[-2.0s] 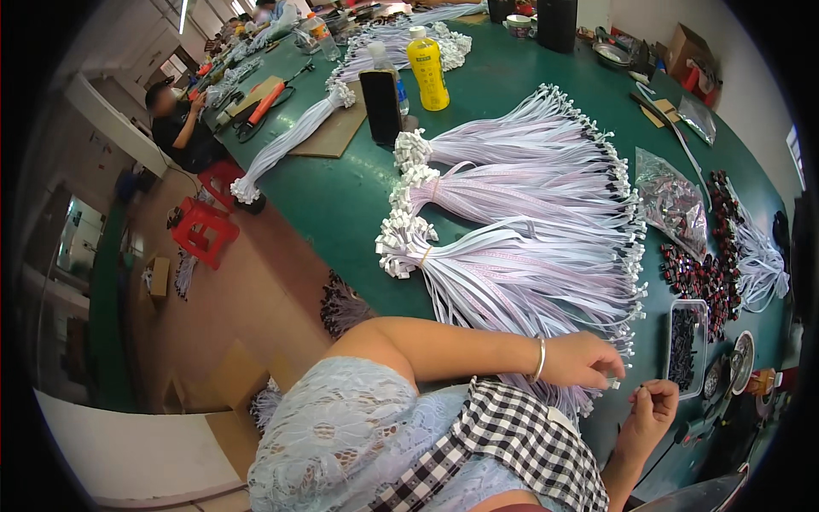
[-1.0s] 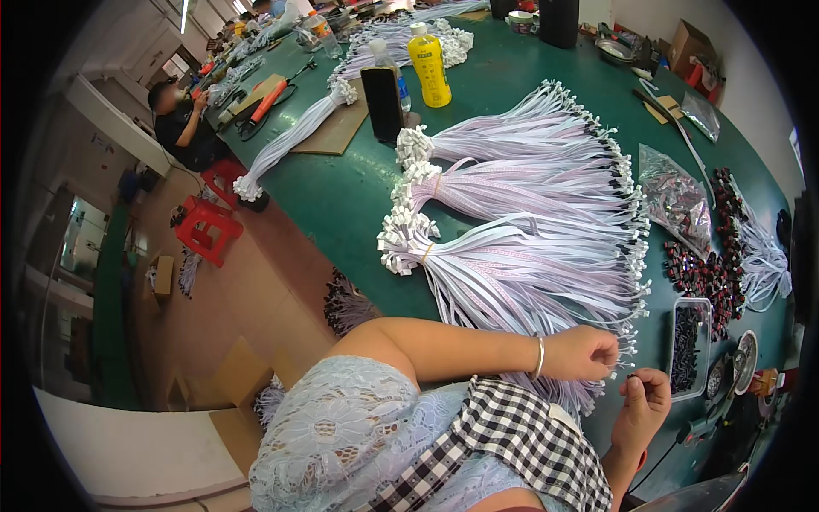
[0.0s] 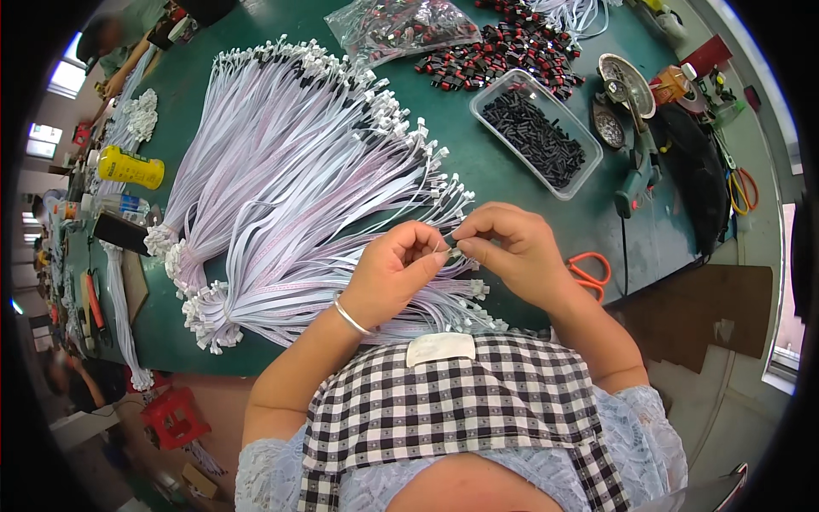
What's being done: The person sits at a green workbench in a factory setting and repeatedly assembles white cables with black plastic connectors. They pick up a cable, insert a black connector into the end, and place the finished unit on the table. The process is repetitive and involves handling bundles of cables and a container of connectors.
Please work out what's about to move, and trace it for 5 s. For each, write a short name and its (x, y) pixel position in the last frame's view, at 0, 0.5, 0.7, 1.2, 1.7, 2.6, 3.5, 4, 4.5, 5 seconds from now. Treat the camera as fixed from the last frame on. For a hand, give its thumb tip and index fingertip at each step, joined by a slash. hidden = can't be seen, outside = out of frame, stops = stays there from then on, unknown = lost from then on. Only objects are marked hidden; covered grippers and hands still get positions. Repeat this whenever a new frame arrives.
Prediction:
white ribbon cable: (447, 252) (446, 252) (446, 251) (449, 255) (443, 271) (420, 180) hidden hidden hidden hidden
white ribbon cable: hidden hidden hidden hidden hidden hidden (451, 243) (471, 236) (459, 234) (434, 240)
small black connector sleeve: (452, 241) (451, 242) (450, 239) (451, 242) (455, 257) hidden hidden hidden hidden hidden
left hand: (442, 257)/(444, 248) (443, 258)/(442, 250) (444, 256)/(445, 245) (442, 261)/(446, 251) (432, 283)/(443, 241) (430, 219)/(433, 207) (446, 253)/(441, 247) (459, 250)/(457, 239) (451, 246)/(447, 237) (435, 254)/(437, 245)
right hand: (464, 245)/(460, 235) (466, 248)/(460, 238) (464, 244)/(459, 234) (469, 246)/(461, 239) (467, 260)/(467, 254) (503, 180)/(501, 171) (547, 146)/(543, 141) (553, 147)/(549, 144) (544, 212)/(533, 209) (496, 232)/(493, 215)

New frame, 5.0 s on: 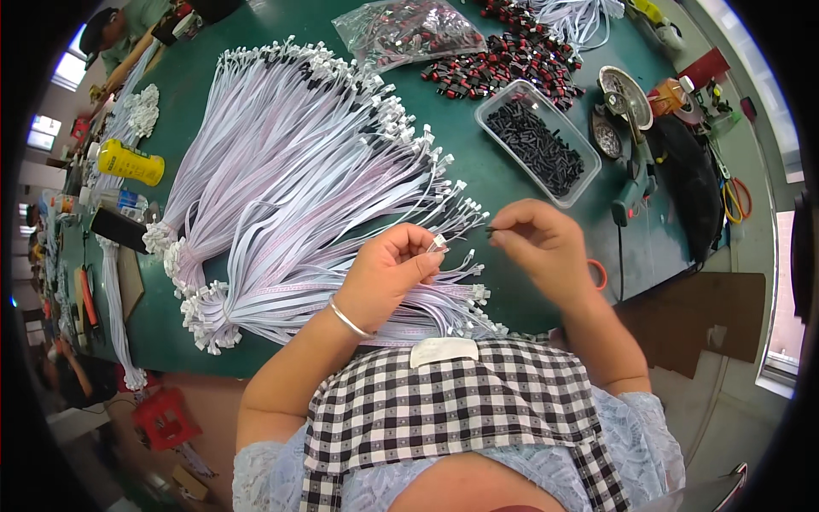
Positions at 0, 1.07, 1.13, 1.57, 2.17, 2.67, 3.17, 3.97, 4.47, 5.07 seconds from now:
white ribbon cable: (436, 244) (433, 244) (433, 244) (433, 244) (433, 244) (441, 253) (453, 225) hidden hidden hidden
white ribbon cable: hidden hidden hidden hidden hidden hidden hidden hidden (456, 258) (436, 239)
small black connector sleeve: (490, 229) (454, 240) (454, 240) (453, 242) (451, 244) (450, 257) hidden hidden hidden hidden
left hand: (437, 257)/(439, 249) (439, 255)/(434, 245) (439, 255)/(434, 245) (438, 255)/(435, 245) (439, 256)/(436, 246) (427, 271)/(432, 236) (436, 233)/(441, 210) (444, 272)/(449, 261) (443, 262)/(444, 250) (431, 254)/(433, 243)
right hand: (497, 237)/(494, 221) (462, 250)/(460, 240) (462, 250)/(459, 240) (462, 250)/(461, 240) (464, 253)/(460, 244) (455, 256)/(453, 235) (458, 229)/(459, 214) (509, 181)/(510, 170) (542, 155)/(540, 147) (549, 151)/(539, 141)

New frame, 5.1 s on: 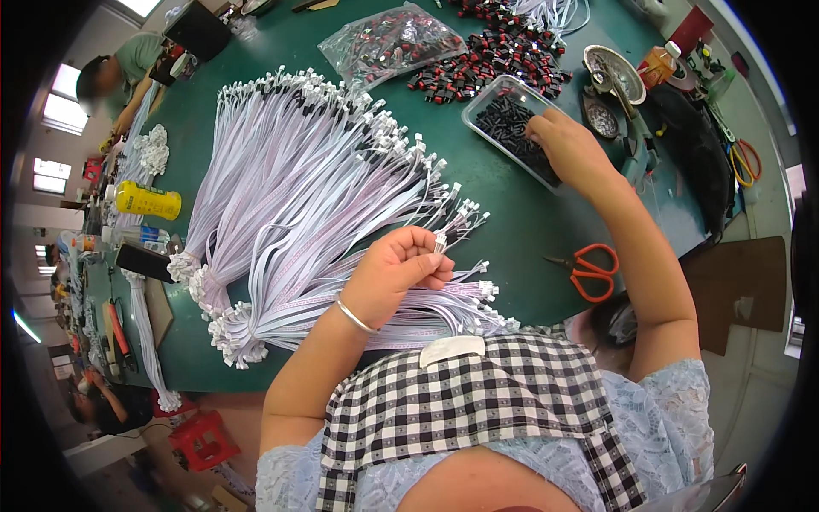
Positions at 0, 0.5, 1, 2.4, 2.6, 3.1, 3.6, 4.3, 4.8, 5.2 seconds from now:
white ribbon cable: (439, 243) (439, 251) (434, 247) (436, 249) (436, 248) (437, 247) (438, 246) (448, 258) (453, 251) (452, 234)
left hand: (436, 257)/(438, 247) (439, 261)/(440, 250) (440, 255)/(442, 249) (445, 256)/(445, 258) (444, 257)/(447, 258) (444, 255)/(447, 257) (444, 255)/(446, 255) (445, 269)/(451, 254) (438, 267)/(433, 230) (435, 252)/(431, 218)
right hand: (545, 141)/(534, 132) (545, 147)/(534, 146) (543, 142)/(534, 136) (470, 251)/(465, 241) (468, 250)/(468, 242) (468, 251)/(469, 244) (466, 253)/(467, 244) (469, 255)/(465, 250) (468, 261)/(463, 228) (452, 248)/(445, 208)

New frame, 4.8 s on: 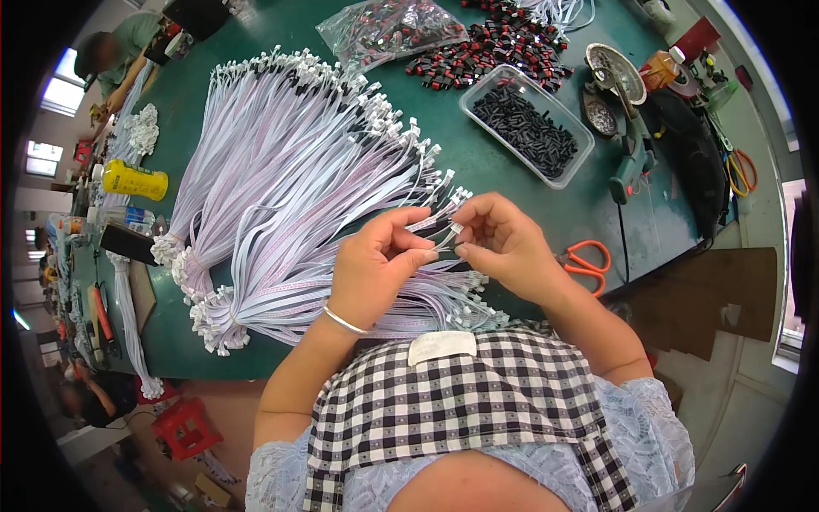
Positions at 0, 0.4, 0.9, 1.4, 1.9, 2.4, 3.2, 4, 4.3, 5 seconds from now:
white ribbon cable: (445, 239) (445, 222) (430, 191) hidden hidden hidden hidden hidden hidden hidden
white ribbon cable: hidden hidden hidden hidden (455, 241) (433, 227) (434, 230) (443, 239) stops
small black connector sleeve: hidden hidden hidden hidden hidden (494, 192) (457, 223) (457, 239) stops
left hand: (429, 255)/(426, 217) (427, 239)/(424, 205) (422, 249)/(432, 231) (429, 266)/(433, 255) (448, 249)/(451, 238) (435, 239)/(433, 231) (435, 242)/(432, 231) (442, 252)/(441, 242) stops
right hand: (460, 250)/(456, 216) (445, 236)/(439, 195) (455, 197)/(443, 176) (539, 134)/(536, 121) (535, 131)/(538, 126) (504, 190)/(499, 182) (467, 230)/(460, 218) (469, 243)/(463, 236) (466, 241)/(460, 234) (461, 240)/(452, 234)

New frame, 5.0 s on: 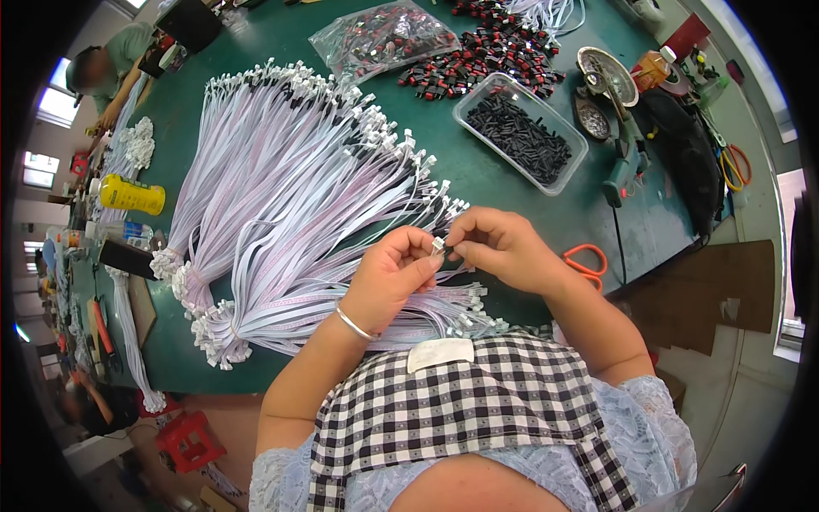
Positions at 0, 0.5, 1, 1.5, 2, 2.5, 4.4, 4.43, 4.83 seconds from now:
white ribbon cable: (436, 247) (441, 254) (424, 187) hidden hidden hidden hidden hidden hidden
white ribbon cable: hidden hidden hidden hidden (434, 282) (437, 254) (426, 249) stops
small black connector sleeve: hidden hidden hidden hidden hidden (515, 175) (452, 249) stops
left hand: (438, 260)/(437, 249) (426, 260)/(425, 237) (416, 211)/(419, 203) (406, 289)/(414, 277) (438, 292)/(440, 275) (438, 268)/(437, 259) stops
right hand: (458, 250)/(450, 244) (446, 260)/(447, 252) (487, 169)/(479, 139) (536, 146)/(530, 139) (533, 132)/(523, 128) (530, 187)/(517, 180) (462, 253)/(456, 244) stops

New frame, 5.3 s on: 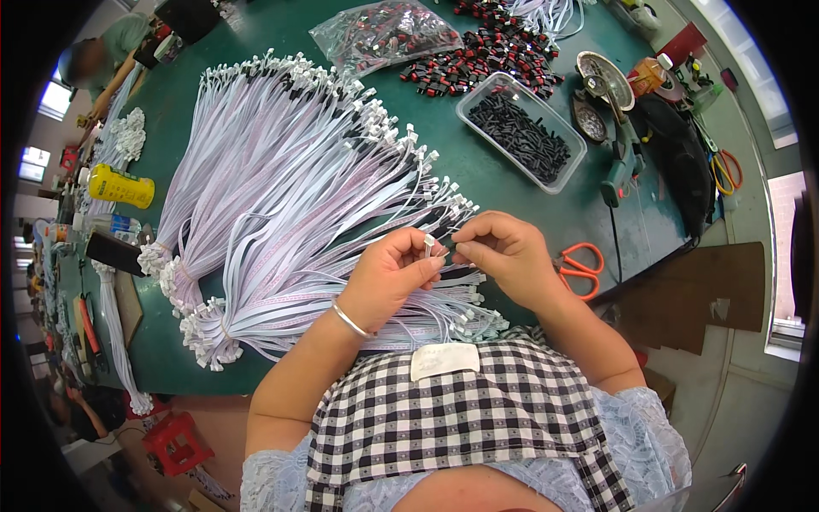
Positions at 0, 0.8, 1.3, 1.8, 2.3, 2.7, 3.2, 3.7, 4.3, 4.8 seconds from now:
white ribbon cable: (427, 246) (439, 263) (440, 273) (419, 186) hidden hidden hidden hidden hidden hidden
white ribbon cable: hidden hidden hidden hidden hidden hidden (346, 351) (360, 347) (408, 359) (444, 307)
small black connector sleeve: (453, 244) (452, 259) (445, 278) hidden hidden hidden hidden hidden hidden hidden
left hand: (438, 263)/(439, 252) (421, 274)/(432, 251) (427, 284)/(432, 240) (403, 194)/(405, 173) (365, 284)/(369, 266) (308, 311)/(316, 293) (306, 384)/(297, 360) (335, 363)/(318, 351) (383, 404)/(376, 385) (428, 328)/(428, 311)
right hand: (461, 248)/(456, 239) (458, 260)/(454, 251) (453, 270)/(446, 225) (443, 188)/(437, 148) (432, 333)/(423, 314) (471, 334)/(448, 317) (436, 371)/(411, 370) (459, 349)/(454, 345) (461, 366)/(439, 333) (482, 312)/(465, 298)

